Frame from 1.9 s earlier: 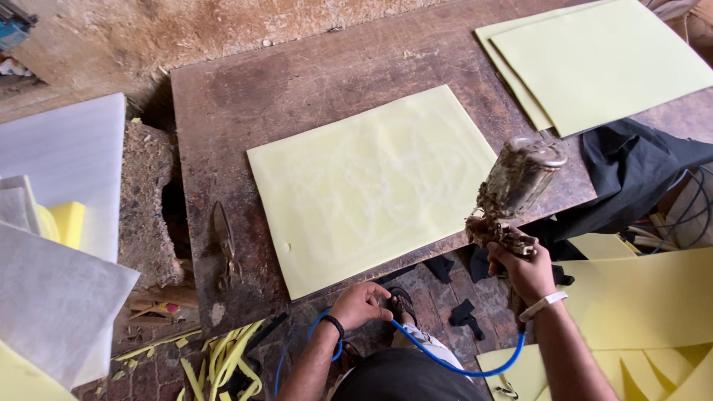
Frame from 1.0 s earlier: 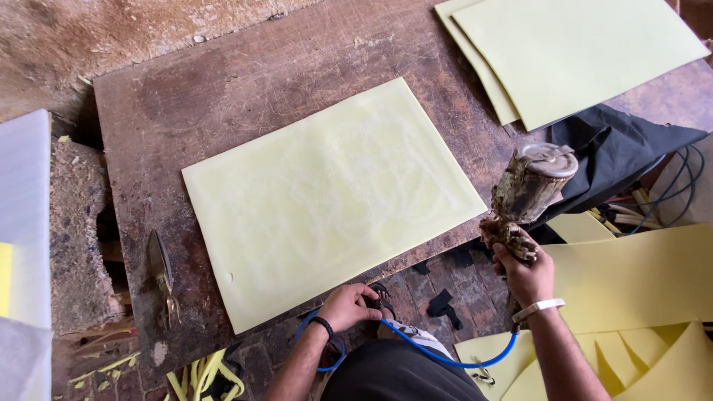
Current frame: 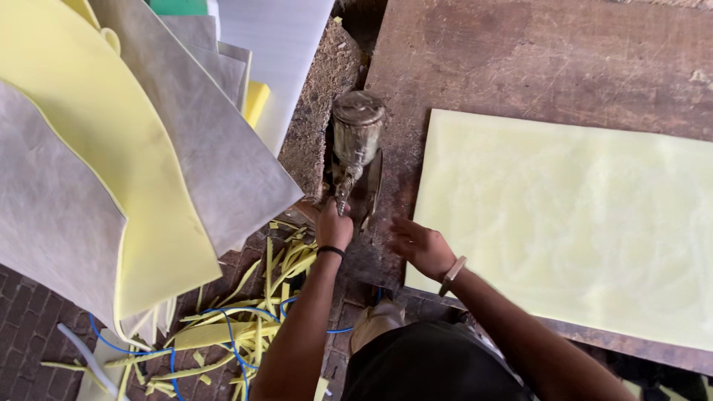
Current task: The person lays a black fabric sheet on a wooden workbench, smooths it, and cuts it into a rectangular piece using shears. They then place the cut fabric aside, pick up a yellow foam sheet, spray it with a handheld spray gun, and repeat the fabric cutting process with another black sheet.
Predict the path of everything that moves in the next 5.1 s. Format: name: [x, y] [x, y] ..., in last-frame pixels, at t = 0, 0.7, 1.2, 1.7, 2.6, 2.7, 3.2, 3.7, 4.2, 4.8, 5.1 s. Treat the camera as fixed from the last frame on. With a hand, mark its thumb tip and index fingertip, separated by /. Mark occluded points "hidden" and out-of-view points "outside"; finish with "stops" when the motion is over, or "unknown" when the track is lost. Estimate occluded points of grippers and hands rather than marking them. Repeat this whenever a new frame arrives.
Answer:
metal spray gun: [355, 143] [333, 132] [339, 84] stops
blue air hose: [251, 317] [290, 291] [246, 340] stops
pale yellow foam sheet: [574, 228] [574, 228] [545, 212] [543, 209] [608, 180] stops
left hand: [344, 212]/[346, 208] [333, 191]/[326, 176] [444, 209]/[415, 188] [450, 202]/[421, 186] [671, 271]/[674, 254] outside outside outside outside [436, 386]/[424, 367] [433, 378]/[432, 363]
right hand: [393, 244]/[398, 214] [452, 234]/[460, 226] [660, 330]/[666, 329] outside outside outside outside outside outside outside outside

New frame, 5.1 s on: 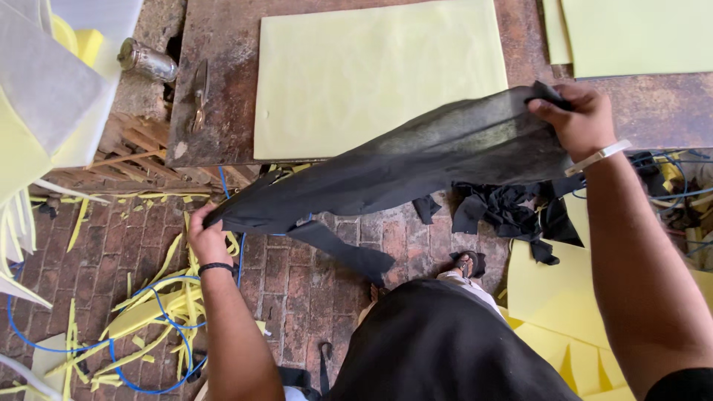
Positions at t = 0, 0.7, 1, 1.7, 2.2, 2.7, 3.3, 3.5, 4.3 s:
black fabric sheet: [390, 167] [401, 179] [403, 175] [358, 136] [380, 122] [353, 48] [345, 71] [347, 69] [333, 54]
left hand: [224, 215]/[216, 203] [204, 200]/[200, 186] [233, 201]/[235, 207] [173, 166]/[175, 165] [141, 114]/[141, 106] outside [216, 19]/[211, 23] [216, 21]/[210, 25] [218, 76]/[217, 90]
right hand: [538, 102]/[543, 103] [574, 119]/[577, 121] [542, 136]/[540, 131] [552, 124]/[553, 111] [615, 40]/[613, 41] outside outside [370, 1]/outside [245, 28]/[245, 15]

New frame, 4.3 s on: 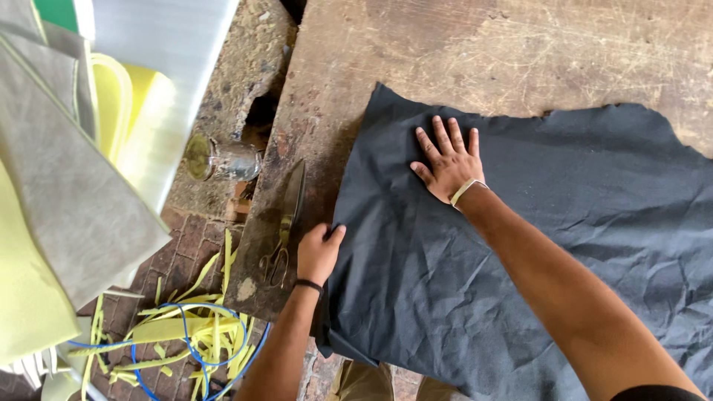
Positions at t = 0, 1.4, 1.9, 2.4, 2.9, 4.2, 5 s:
black fabric sheet: [524, 251] [537, 287] [501, 254] [503, 255] [493, 263] [538, 217] [538, 217]
left hand: [345, 224]/[336, 230] [318, 301]/[314, 278] [468, 220]/[490, 188] [492, 251]/[516, 226] [497, 260]/[520, 229] outside [646, 163]/[657, 123]
right hand: [408, 163]/[413, 127] [426, 324]/[443, 306] outside/[500, 398] [500, 400]/outside outside outside outside

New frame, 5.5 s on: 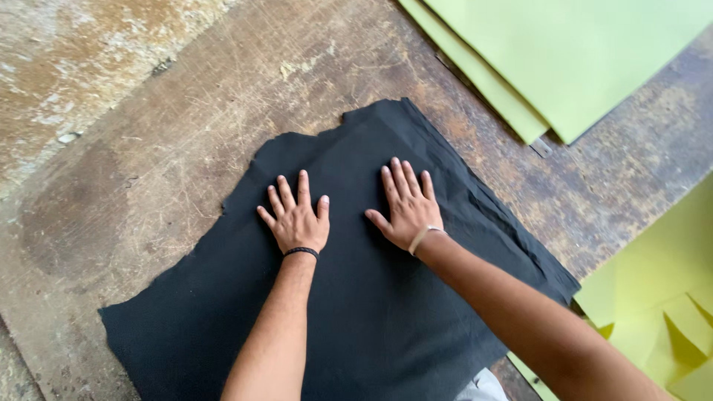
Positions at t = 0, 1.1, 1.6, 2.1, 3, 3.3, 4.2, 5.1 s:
black fabric sheet: [340, 273] [340, 273] [360, 309] [340, 345] [294, 323] stops
left hand: [325, 198]/[302, 172] outside outside outside outside [145, 360]/[109, 348] [119, 359]/[76, 354] [423, 365]/[389, 330]
right hand: [372, 207]/[394, 165] [386, 390]/[389, 345] outside outside/[286, 391] outside/[252, 389] outside/[230, 386] [275, 209]/[285, 165] [460, 331]/[478, 286]

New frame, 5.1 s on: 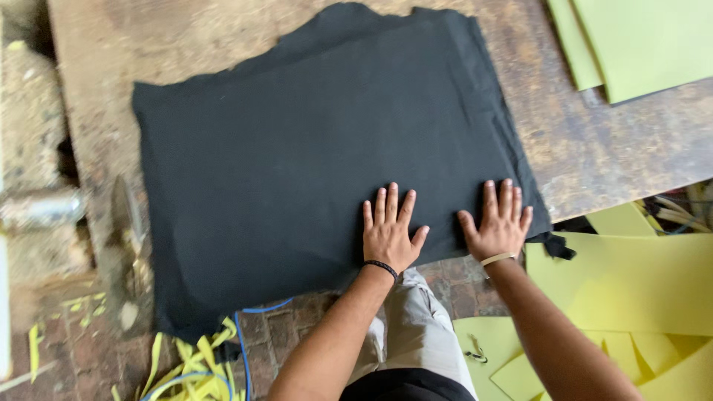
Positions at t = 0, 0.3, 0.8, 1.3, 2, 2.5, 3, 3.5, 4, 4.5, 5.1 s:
large metal shears: [130, 239] [130, 239] [130, 239] [130, 239] [130, 239] [130, 239] [130, 239] [132, 241] [200, 301] [413, 273] [548, 315]
left hand: [422, 222]/[404, 184] [276, 269]/[241, 250] [297, 248]/[269, 223] [195, 113]/[163, 98] [190, 93]/[157, 78] [181, 153]/[152, 131] [236, 302]/[222, 272] [147, 270]/[121, 259] [205, 299]/[207, 310] [431, 289]/[423, 291] [504, 255]/[524, 238]
right hand: [462, 210]/[492, 180] [491, 213]/[522, 181] [328, 237]/[333, 199] [265, 98]/[270, 65] [390, 97]/[420, 70] [348, 206]/[375, 180] [248, 303]/[254, 268] [256, 298]/[257, 266] [256, 338]/[255, 325] [416, 318]/[415, 327] [543, 346]/[550, 357]

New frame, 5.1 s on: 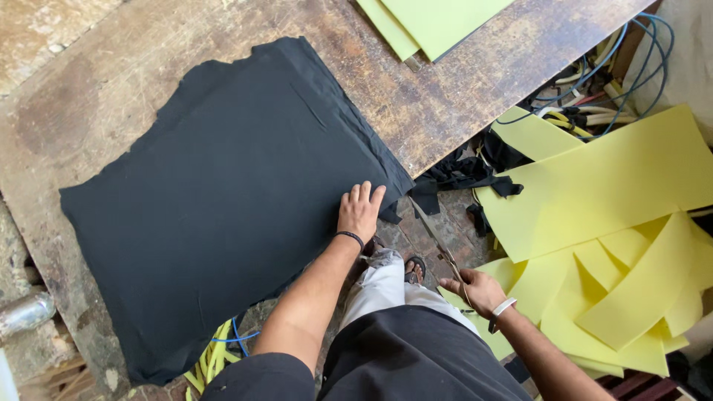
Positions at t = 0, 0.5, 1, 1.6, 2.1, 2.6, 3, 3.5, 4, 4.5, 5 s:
black fabric sheet: [228, 200] [228, 200] [228, 200] [228, 200] [228, 200] [228, 200] [228, 200] [220, 187] [207, 191] [177, 214] [136, 236]
large metal shears: [443, 250] [431, 245] [413, 216] [344, 133] [269, 44] [332, 101] [382, 147] [388, 172] [343, 200] [246, 275] [206, 307]
narrow black fabric strip: hidden hidden hidden [360, 111] [328, 24] [269, 114] [305, 330] [395, 337] stops
left hand: [373, 205]/[380, 182] [398, 179]/[399, 166] [408, 160]/[411, 163] [424, 134]/[425, 123] [421, 34]/[425, 14] [247, 201]/[251, 192] [310, 332]/[315, 342] [340, 209]/[346, 212] [346, 217]/[352, 225] [366, 239]/[368, 255] [285, 293]/[294, 298]
right hand: [441, 280]/[460, 290] [431, 277]/[453, 276] [407, 233]/[426, 239] [350, 168]/[365, 165] [274, 73]/[300, 79] [345, 124]/[359, 132] [410, 151]/[423, 151] [414, 159]/[418, 160] [370, 194]/[381, 187] [267, 271]/[285, 250] [231, 305]/[246, 284]

